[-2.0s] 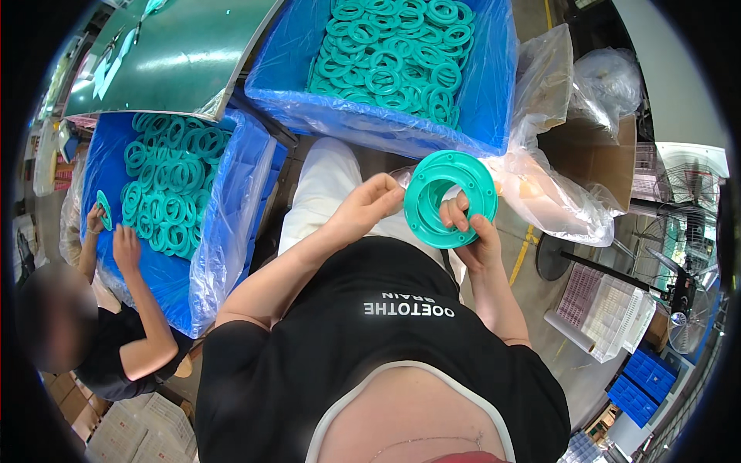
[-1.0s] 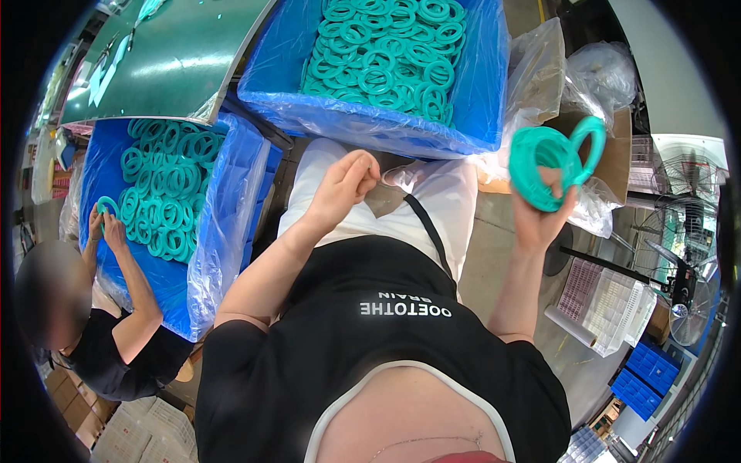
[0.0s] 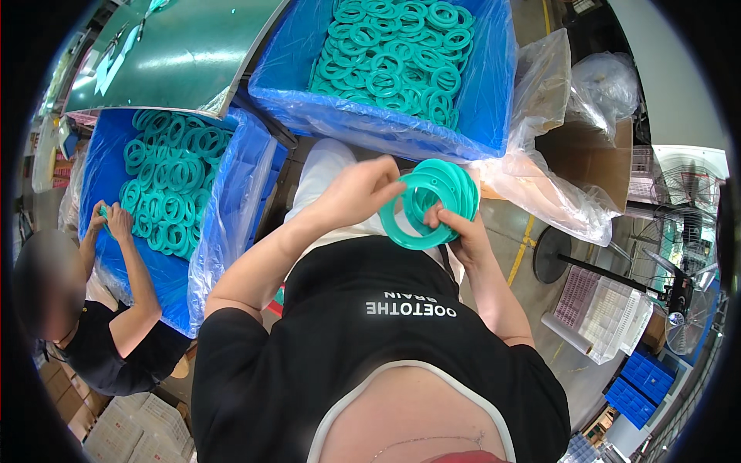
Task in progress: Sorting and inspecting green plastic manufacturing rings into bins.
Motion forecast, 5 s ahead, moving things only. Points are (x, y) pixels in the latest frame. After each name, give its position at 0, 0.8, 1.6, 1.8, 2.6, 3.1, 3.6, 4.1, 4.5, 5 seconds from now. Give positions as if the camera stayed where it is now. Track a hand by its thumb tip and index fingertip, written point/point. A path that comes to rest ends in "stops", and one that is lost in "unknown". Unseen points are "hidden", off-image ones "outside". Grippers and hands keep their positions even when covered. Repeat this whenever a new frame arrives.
stack of green plastic rings: (446, 197) (449, 204) (489, 188) (463, 194) (457, 206) (548, 178) (455, 193) (448, 197) (454, 182) (448, 178)
green plastic ring: (417, 212) (416, 217) (574, 147) hidden hidden hidden hidden hidden hidden hidden
green plastic ring: hidden hidden hidden hidden (427, 200) (594, 157) hidden hidden hidden hidden
green plastic ring: hidden hidden hidden hidden hidden hidden (445, 182) (395, 154) (408, 178) (410, 176)
left hand: (398, 187)/(392, 184) (396, 190)/(391, 187) (404, 190)/(413, 194) (413, 188)/(424, 198) (402, 180)/(396, 175) (377, 151)/(370, 175) (418, 214)/(414, 195) (384, 174)/(385, 173) (375, 176)/(377, 181) (391, 177)/(401, 176)
right hand: (442, 215)/(432, 208) (443, 223)/(437, 200) (527, 197)/(517, 199) (491, 202)/(481, 205) (448, 221)/(444, 215) (573, 193)/(564, 189) (466, 197)/(456, 193) (450, 190)/(441, 183) (447, 183)/(432, 183) (427, 195)/(423, 193)

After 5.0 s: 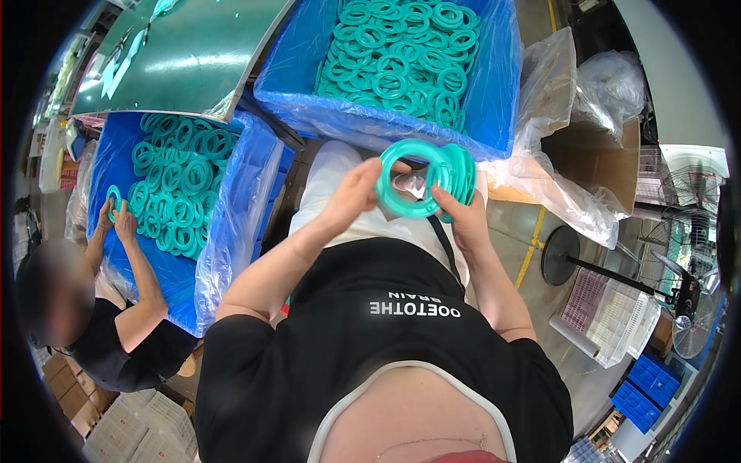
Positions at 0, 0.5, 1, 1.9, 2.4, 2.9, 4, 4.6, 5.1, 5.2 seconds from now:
stack of green plastic rings: (453, 179) (462, 186) (510, 184) (465, 188) (474, 191) (483, 188) (442, 194) (465, 193) (469, 188) (458, 188)
green plastic ring: (415, 178) (422, 167) (514, 136) hidden hidden hidden hidden hidden hidden hidden
green plastic ring: hidden hidden hidden (429, 186) (431, 192) (590, 155) hidden hidden hidden hidden
green plastic ring: hidden hidden hidden hidden hidden hidden (411, 195) (431, 193) hidden hidden
left hand: (395, 180)/(406, 179) (401, 190)/(411, 187) (410, 207)/(424, 204) (400, 193)/(411, 192) (405, 202)/(413, 202) (402, 202)/(407, 208) (378, 175)/(387, 186) (382, 169)/(381, 176) (405, 199)/(412, 199) (421, 214)/(423, 205)
right hand: (432, 197)/(428, 195) (432, 194)/(433, 189) (515, 185)/(508, 176) (451, 195)/(445, 193) (452, 204)/(449, 201) (524, 189)/(496, 183) (431, 201)/(429, 200) (473, 198)/(468, 191) (503, 188)/(467, 186) (489, 189)/(451, 186)

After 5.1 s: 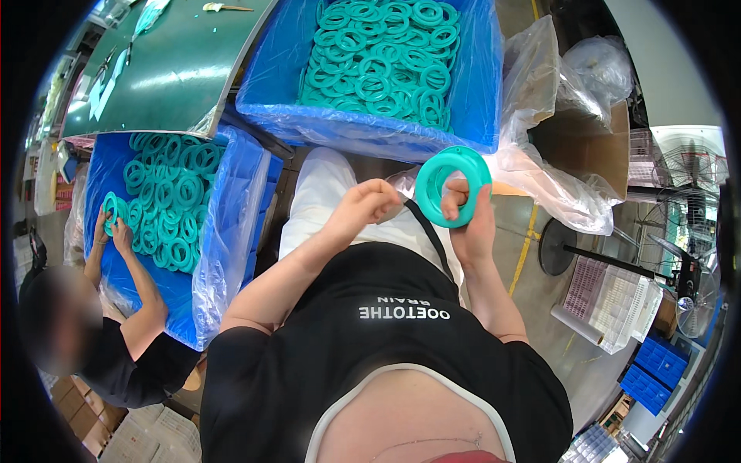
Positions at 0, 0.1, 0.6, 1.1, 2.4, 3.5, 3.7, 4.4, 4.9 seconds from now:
stack of green plastic rings: (453, 186) (442, 188) (433, 186) (431, 190) (508, 175) (415, 217) (417, 213) (422, 209) (423, 206)
green plastic ring: hidden hidden (417, 184) (400, 182) (547, 135) hidden hidden hidden hidden
left hand: (390, 203)/(396, 202) (406, 217)/(408, 208) (408, 220)/(406, 202) (370, 183)/(380, 187) (374, 182)/(379, 192) (396, 192)/(391, 195) (403, 204)/(403, 217) (371, 172)/(377, 177) (393, 193)/(399, 202)
right hand: (488, 184)/(450, 185) (473, 186)/(435, 186) (455, 176)/(421, 180) (439, 179)/(424, 185) (534, 177)/(515, 166) (443, 189)/(426, 219) (440, 189)/(427, 218) (454, 183)/(440, 209) (437, 200)/(433, 203)

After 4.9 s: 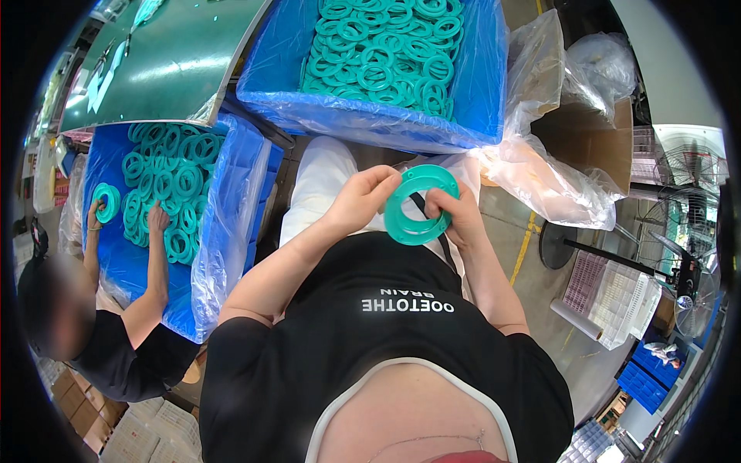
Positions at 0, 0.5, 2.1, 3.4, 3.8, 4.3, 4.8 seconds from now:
stack of green plastic rings: (428, 194) (455, 205) (596, 129) hidden hidden hidden hidden
green plastic ring: (417, 212) (400, 188) (609, 82) hidden hidden hidden hidden
stack of green plastic rings: hidden hidden hidden hidden hidden (348, 46) (349, 26)
left hand: (398, 181)/(405, 190) (388, 164)/(375, 164) (277, 155)/(282, 158) (237, 65)/(228, 34) (247, 34)/(245, 5) unknown
right hand: (442, 188)/(439, 192) (448, 180)/(444, 154) (608, 125)/(613, 106) (410, 73)/(409, 68) (366, 60)/(366, 53) (346, 63)/(346, 49) (338, 43)/(348, 38)

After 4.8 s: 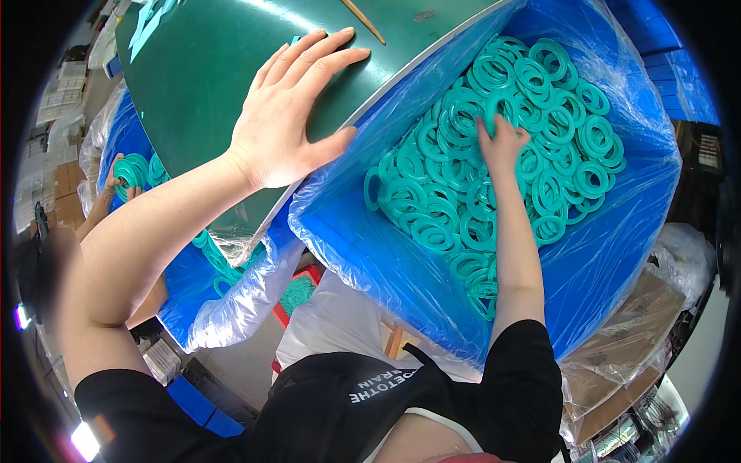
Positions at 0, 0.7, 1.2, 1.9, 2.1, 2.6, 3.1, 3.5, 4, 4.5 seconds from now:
stack of green plastic rings: (499, 113) (447, 141) (435, 145) (506, 186) (487, 223) (533, 262) (466, 412) (427, 413) (441, 411) (446, 424)
green plastic ring: hidden hidden hidden hidden hidden hidden (411, 393) (378, 417) (419, 400) (408, 400)
right hand: (472, 128)/(488, 127) (446, 165)/(448, 148) (436, 165)/(437, 149) (477, 206)/(492, 202) (469, 242)/(484, 231) (489, 283)/(500, 264) (423, 416)/(441, 410) (411, 426)/(424, 405) (431, 413)/(441, 404) (417, 423)/(433, 417)

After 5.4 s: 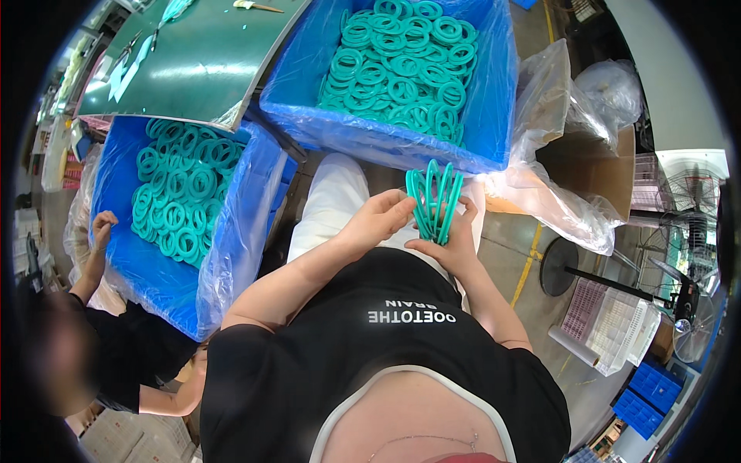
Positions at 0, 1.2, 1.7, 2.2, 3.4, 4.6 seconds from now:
stack of green plastic rings: (434, 203) (414, 220) (447, 208) (460, 210) (444, 206) (463, 202)
green plastic ring: hidden (390, 207) (401, 219) (411, 225) (416, 239) (433, 186)
left hand: (408, 196)/(412, 215) (367, 199)/(369, 224) (381, 195)/(386, 211) (386, 194)/(383, 193) (405, 206)/(407, 218) (393, 183)/(390, 184)
right hand: (412, 246)/(419, 216) (421, 212)/(416, 214) (434, 222)/(435, 217) (448, 229)/(454, 223) (444, 214)/(441, 208) (462, 205)/(464, 201)

